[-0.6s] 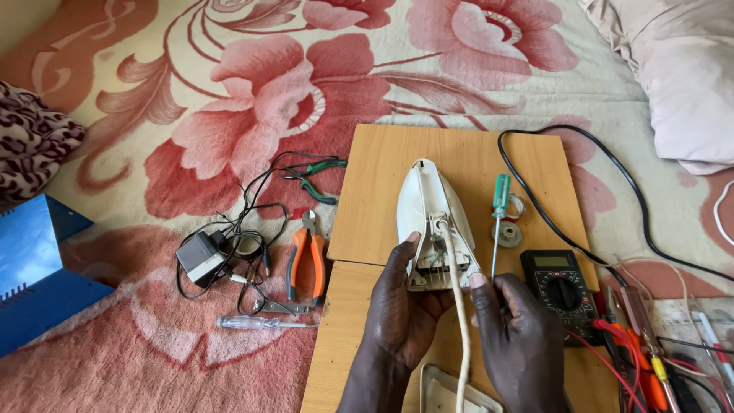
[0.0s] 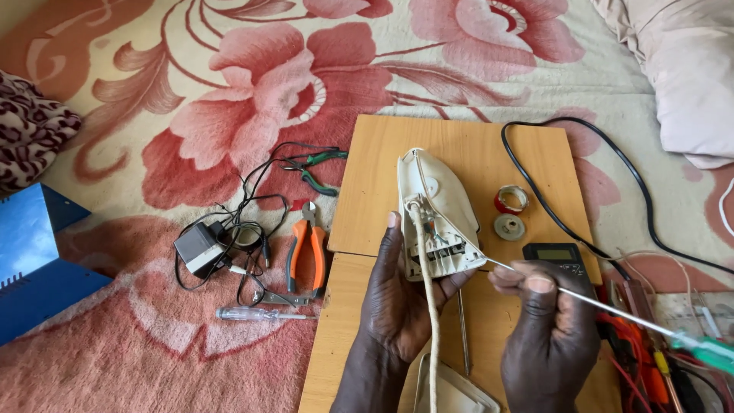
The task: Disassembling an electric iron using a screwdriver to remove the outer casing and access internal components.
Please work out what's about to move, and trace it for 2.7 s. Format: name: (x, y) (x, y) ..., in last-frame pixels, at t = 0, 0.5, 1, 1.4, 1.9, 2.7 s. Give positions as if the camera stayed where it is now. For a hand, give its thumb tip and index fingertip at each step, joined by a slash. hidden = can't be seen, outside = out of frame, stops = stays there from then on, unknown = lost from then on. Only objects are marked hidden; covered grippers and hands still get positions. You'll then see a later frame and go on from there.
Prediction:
green-handled long screwdriver: (628, 317) (615, 336) (624, 334) (595, 339) (543, 221) (488, 243)
left hand: (395, 222)/(432, 213) (396, 219)/(436, 215) (399, 231)/(430, 225) (407, 230)/(432, 228) (414, 231)/(430, 230) (403, 231)/(423, 224)
right hand: (541, 277)/(523, 265) (523, 281)/(505, 262) (543, 281)/(519, 265) (521, 279)/(504, 258) (512, 267)/(503, 259) (484, 284)/(494, 271)

